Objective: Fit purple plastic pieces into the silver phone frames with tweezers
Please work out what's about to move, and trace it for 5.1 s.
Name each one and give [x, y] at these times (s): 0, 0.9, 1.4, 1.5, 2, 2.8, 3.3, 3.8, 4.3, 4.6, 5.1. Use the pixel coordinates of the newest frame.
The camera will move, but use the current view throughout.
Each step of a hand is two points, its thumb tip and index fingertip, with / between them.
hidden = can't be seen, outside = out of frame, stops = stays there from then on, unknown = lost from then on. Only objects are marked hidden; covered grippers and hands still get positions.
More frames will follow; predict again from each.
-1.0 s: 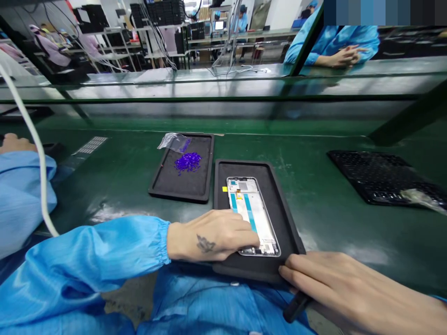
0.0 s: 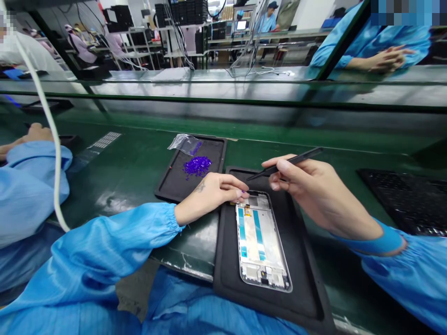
black tweezers: [285, 164] [276, 172] [275, 172] [275, 172] [284, 165] [274, 174] stops
silver phone frame: [262, 240] [262, 240] [262, 240] [262, 240] [262, 240] [262, 240] [259, 234] [268, 230] stops
left hand: [245, 194]/[248, 189] [238, 190]/[245, 188] [239, 190]/[245, 188] [239, 190]/[245, 187] [252, 212]/[250, 213] [248, 273]/[248, 273] [250, 284]/[258, 252] [262, 275]/[263, 244] [265, 281]/[264, 244] stops
right hand: [274, 160]/[265, 165] [259, 175]/[257, 176] [258, 175]/[256, 177] [258, 176]/[256, 177] [271, 162]/[270, 169] [262, 175]/[263, 178] [259, 172]/[260, 175] [258, 178]/[258, 179] stops

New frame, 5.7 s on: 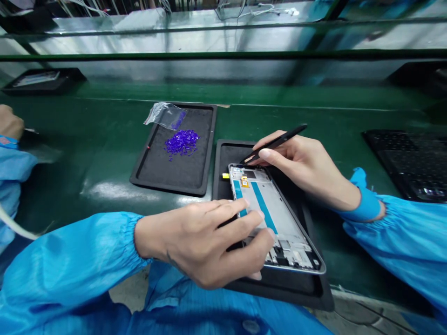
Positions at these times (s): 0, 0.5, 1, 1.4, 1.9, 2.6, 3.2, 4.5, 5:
black tweezers: [275, 143] [273, 145] [274, 143] [274, 147] [273, 143] [275, 146] [291, 134] [361, 199] [316, 192]
black foam tray: [267, 222] [267, 222] [267, 222] [267, 222] [267, 222] [267, 222] [267, 222] [261, 64] [236, 57]
silver phone frame: [270, 217] [270, 217] [270, 217] [270, 217] [270, 217] [271, 218] [261, 216] [257, 62] [232, 57]
left hand: [270, 281]/[265, 233] [270, 282]/[265, 232] [267, 280]/[265, 232] [268, 281]/[266, 233] [267, 279]/[265, 233] [267, 281]/[265, 233] [248, 264]/[251, 234] [237, 95]/[239, 85] [174, 111]/[174, 115]
right hand: [256, 150]/[253, 151] [254, 150]/[253, 153] [255, 149]/[253, 152] [255, 153]/[251, 156] [256, 149]/[254, 151] [258, 151]/[255, 154] [274, 137]/[273, 138] [339, 198]/[320, 190] unknown

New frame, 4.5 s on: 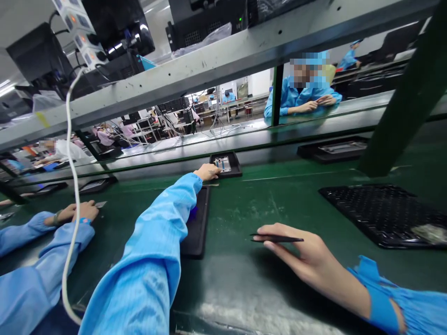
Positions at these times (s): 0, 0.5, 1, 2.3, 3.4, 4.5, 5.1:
black tweezers: [277, 238] [268, 241] [261, 243] hidden hidden [235, 219] [234, 220]
black foam tray: [226, 165] [180, 180] stops
silver phone frame: [223, 165] [179, 180] stops
black foam tray: [335, 149] hidden hidden [296, 159] hidden [257, 283] [257, 283]
silver phone frame: [342, 147] hidden hidden [295, 156] hidden [234, 253] [234, 253]
left hand: [219, 180]/[219, 174] [177, 195]/[177, 198] [174, 224]/[173, 226] [178, 224]/[178, 228] [216, 224]/[222, 227] [216, 241]/[220, 239] [216, 240]/[220, 238]

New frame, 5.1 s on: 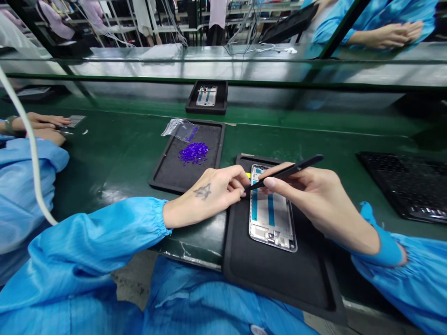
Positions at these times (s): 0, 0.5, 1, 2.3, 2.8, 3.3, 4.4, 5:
black tweezers: [284, 173] [303, 148] [295, 156] [296, 159] stops
silver phone frame: [272, 209] [274, 210] [284, 214] [281, 215] stops
left hand: [242, 189]/[250, 188] [259, 242]/[257, 235] [276, 247]/[263, 246] [271, 244]/[260, 247] [270, 246]/[260, 248] [269, 247]/[259, 248] [268, 245]/[257, 249] [268, 247]/[257, 252]
right hand: [263, 178]/[259, 179] [283, 151]/[282, 156] [276, 161]/[275, 163] [278, 163]/[273, 169] [278, 162]/[273, 166] [277, 163]/[273, 168] [280, 163]/[275, 165] [280, 160]/[277, 167]

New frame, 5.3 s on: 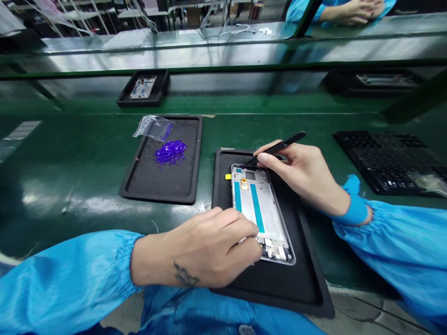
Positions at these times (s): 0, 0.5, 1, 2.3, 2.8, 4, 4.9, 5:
black tweezers: [275, 149] [275, 158] [274, 152] [382, 111] [384, 178] hidden [328, 108] [298, 117]
black foam tray: [265, 228] [265, 228] [265, 228] [266, 231] [245, 103] [203, 83] stops
silver phone frame: [261, 213] [261, 213] [261, 213] [253, 208] [238, 98] [202, 81] stops
black foam tray: [372, 83] [372, 83] [372, 83] [372, 83] [372, 83] [392, 72] [258, 243] [261, 245]
silver phone frame: [385, 80] [385, 80] [385, 80] [385, 80] [385, 80] [398, 69] [252, 202] [254, 206]
left hand: [251, 248]/[240, 253] [251, 247]/[241, 252] [250, 246]/[240, 251] [245, 285]/[233, 270] [233, 127]/[231, 121] [310, 105]/[317, 94] [285, 294]/[280, 285] [287, 294]/[282, 281]
right hand: [258, 154]/[255, 158] [258, 163]/[250, 161] [257, 158]/[251, 162] [350, 113]/[340, 114] [352, 177]/[337, 170] [283, 234]/[270, 226] [299, 112]/[290, 114] [277, 120]/[271, 121]

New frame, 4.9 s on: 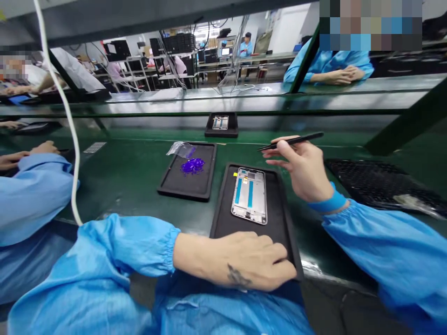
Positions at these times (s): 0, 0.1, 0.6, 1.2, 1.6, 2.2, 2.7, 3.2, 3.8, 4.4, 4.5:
black tweezers: [292, 140] [278, 145] [277, 156] [273, 157] [273, 158] [276, 159] [278, 158] [274, 159] [264, 171] stops
silver phone frame: [250, 195] [251, 198] [257, 214] stops
left hand: [278, 273]/[276, 269] [280, 271]/[277, 266] [259, 248]/[251, 241] [196, 165]/[196, 167] [201, 170]/[198, 170] [208, 165]/[208, 169] [232, 178]/[233, 181] [233, 177]/[234, 180] [235, 184]/[237, 188] stops
right hand: [275, 141]/[273, 143] [264, 146]/[263, 148] [261, 156]/[259, 158] [260, 156]/[259, 161] [260, 156]/[259, 162] [263, 158]/[260, 160] [263, 158]/[262, 159] [262, 159]/[261, 160] [250, 174]/[247, 177] [246, 176]/[244, 182] [246, 176]/[244, 181]

